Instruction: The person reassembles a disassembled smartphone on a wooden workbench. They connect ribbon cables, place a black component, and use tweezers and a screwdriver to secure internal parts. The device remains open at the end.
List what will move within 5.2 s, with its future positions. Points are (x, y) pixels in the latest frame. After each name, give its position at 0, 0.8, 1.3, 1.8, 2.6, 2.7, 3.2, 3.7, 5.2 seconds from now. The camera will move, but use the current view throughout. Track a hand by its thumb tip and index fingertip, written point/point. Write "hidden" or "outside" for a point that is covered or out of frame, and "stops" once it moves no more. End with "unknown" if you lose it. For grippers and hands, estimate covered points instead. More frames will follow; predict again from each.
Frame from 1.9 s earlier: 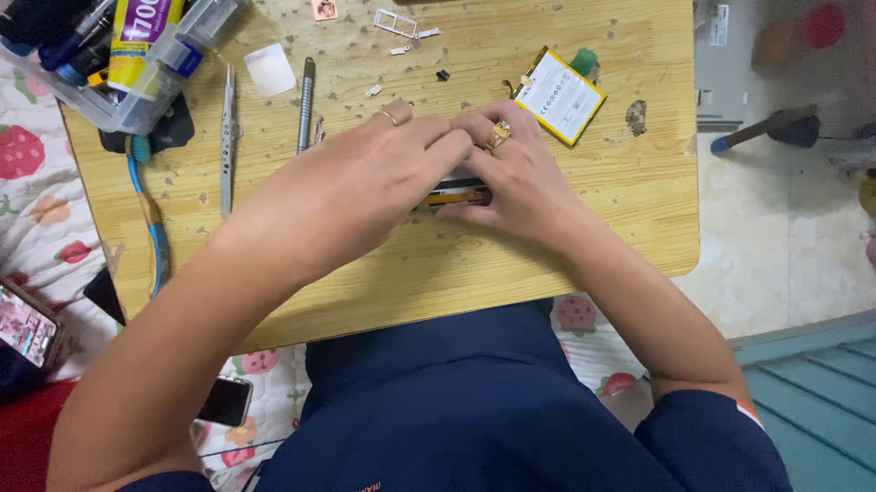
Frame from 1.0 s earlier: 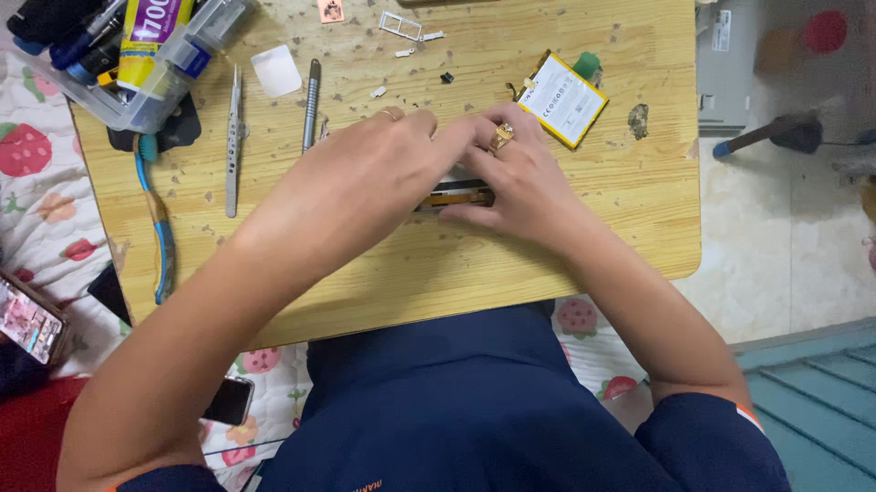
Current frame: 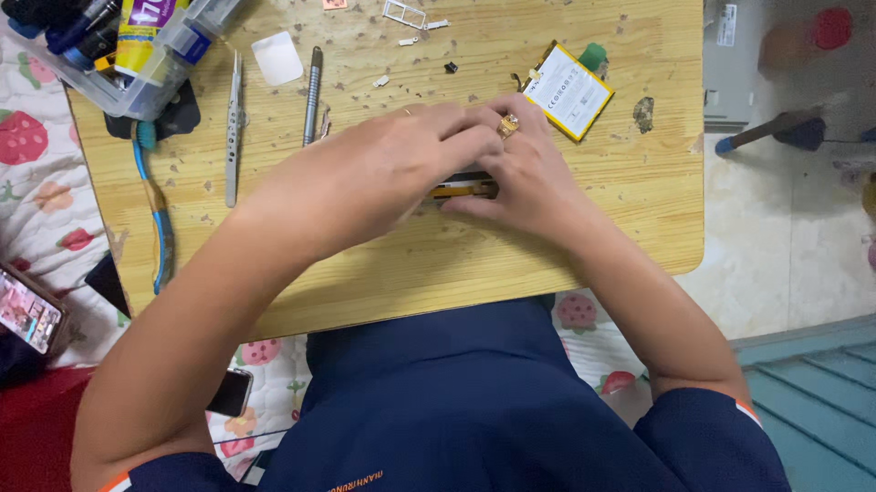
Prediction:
small bronze metal precision screwdriver: hidden hidden hidden (368, 84) (400, 130) (400, 130) (377, 147) hidden hidden
left hand: (414, 183)/(483, 157) (406, 175)/(495, 129) (388, 97)/(430, 58) (375, 77)/(404, 36) (420, 125)/(421, 60) (422, 128)/(424, 64) (384, 129)/(422, 84) (369, 132)/(418, 98) (371, 156)/(409, 125)
right hand: (444, 203)/(455, 152) (444, 205)/(445, 145) (438, 208)/(435, 143) (437, 204)/(446, 133) (461, 145)/(473, 152) (461, 144)/(473, 151) (430, 202)/(440, 125) (435, 202)/(435, 136) (434, 203)/(436, 138)

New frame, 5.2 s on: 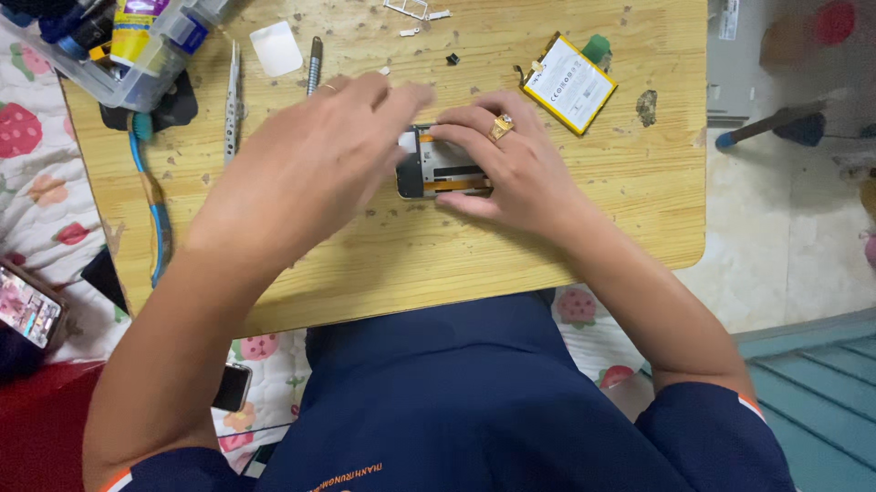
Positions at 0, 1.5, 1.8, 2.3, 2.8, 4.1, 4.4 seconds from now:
small bronze metal precision screwdriver: hidden hidden (366, 85) (403, 123) (407, 124) hidden hidden
left hand: (372, 149)/(411, 118) (372, 58)/(403, 10) (387, 80)/(404, 21) (410, 125)/(435, 69) (414, 127)/(441, 74) (379, 140)/(427, 93) (381, 151)/(429, 99)
right hand: (435, 198)/(438, 132) (430, 199)/(434, 132) (450, 153)/(461, 114) (464, 137)/(471, 133) (467, 133)/(474, 134) (435, 186)/(443, 116) (435, 185)/(443, 118)

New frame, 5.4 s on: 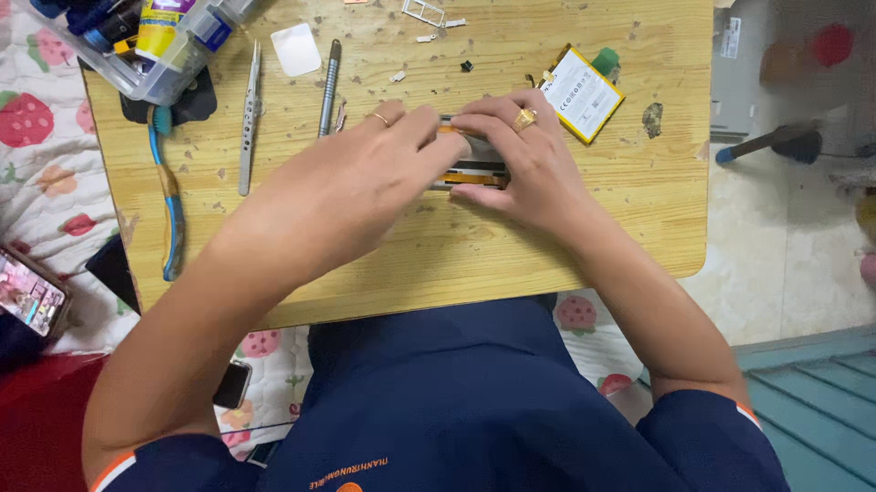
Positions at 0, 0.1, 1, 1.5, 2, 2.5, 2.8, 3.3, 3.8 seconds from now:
small bronze metal precision screwdriver: hidden hidden hidden hidden (407, 68) (426, 113) stops
left hand: (393, 172)/(430, 154) (388, 169)/(424, 151) (388, 173)/(446, 151) (404, 80)/(441, 46) (408, 61)/(445, 20) (432, 111)/(460, 56) (435, 119)/(464, 65) stops
right hand: (444, 186)/(454, 123) (444, 186)/(455, 124) (442, 186)/(453, 126) (445, 186)/(452, 123) (443, 186)/(455, 122) (471, 140)/(478, 123) (475, 137)/(483, 135) (476, 136)/(486, 140) (475, 135)/(486, 142)

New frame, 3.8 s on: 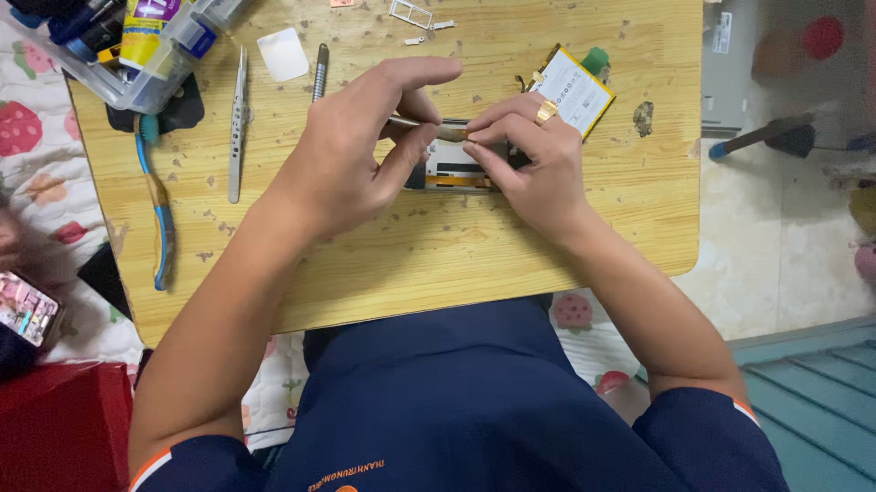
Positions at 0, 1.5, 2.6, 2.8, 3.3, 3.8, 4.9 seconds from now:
small bronze metal precision screwdriver: (415, 126) (417, 131) (384, 132) hidden hidden hidden (408, 136)
left hand: (425, 123)/(451, 72) (428, 127)/(452, 72) (412, 138)/(416, 58) (411, 144)/(424, 75) (408, 144)/(432, 76) (411, 146)/(437, 84) (432, 114)/(412, 40)
right hand: (466, 139)/(477, 146) (465, 141)/(477, 145) (460, 145)/(471, 153) (459, 146)/(470, 155) (459, 147)/(471, 155) (460, 147)/(471, 156) (444, 167)/(459, 166)

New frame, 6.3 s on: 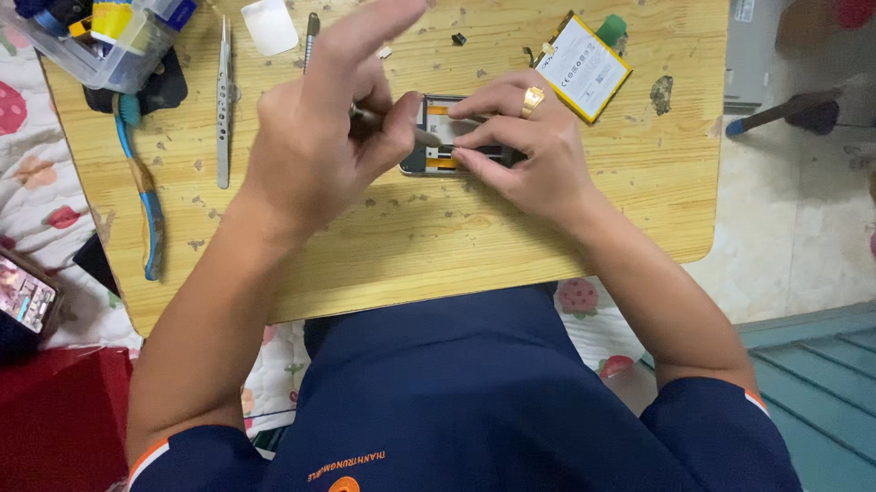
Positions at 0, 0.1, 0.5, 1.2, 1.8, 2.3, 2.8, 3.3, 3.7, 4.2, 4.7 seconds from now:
small bronze metal precision screwdriver: (386, 123) (370, 130) hidden hidden hidden hidden (393, 114) (405, 124) (412, 134) (408, 133) hidden
left hand: (405, 95)/(406, 16) (395, 97)/(415, 33) (386, 99)/(443, 52) (413, 138)/(440, 144) (402, 139)/(474, 94) (401, 143)/(492, 101) (406, 106)/(423, 42) (420, 115)/(436, 55) (438, 127)/(452, 76) (427, 124)/(445, 68) (387, 106)/(439, 65)
right hand: (451, 141)/(462, 145) (450, 140)/(462, 145) (450, 141)/(462, 148) (450, 140)/(465, 143) (451, 139)/(464, 147) (453, 140)/(464, 143) (452, 138)/(466, 143) (453, 138)/(469, 146) (456, 136)/(474, 146) (452, 138)/(469, 144) (432, 179)/(436, 106)

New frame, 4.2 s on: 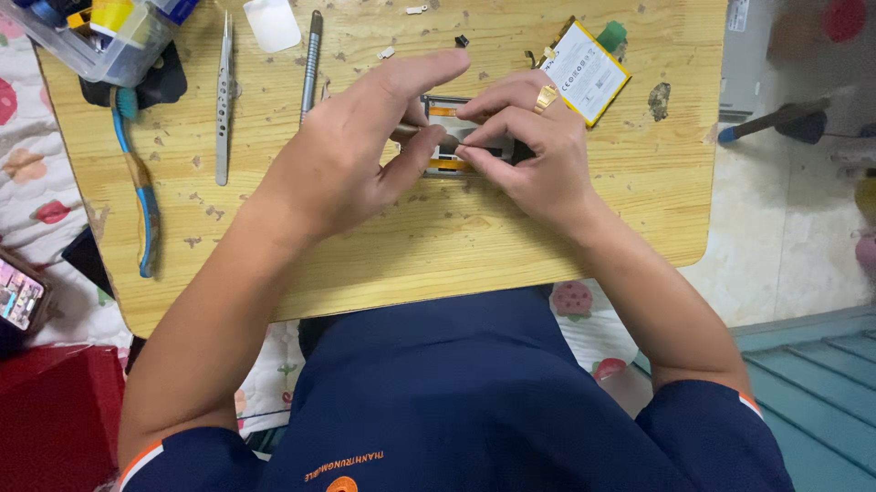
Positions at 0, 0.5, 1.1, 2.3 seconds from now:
left hand: (432, 125)/(453, 70) (393, 106)/(447, 67) (406, 142)/(474, 103) (400, 154)/(429, 154)
right hand: (455, 140)/(472, 146) (434, 180)/(440, 108) (436, 167)/(449, 105) (433, 166)/(441, 111)

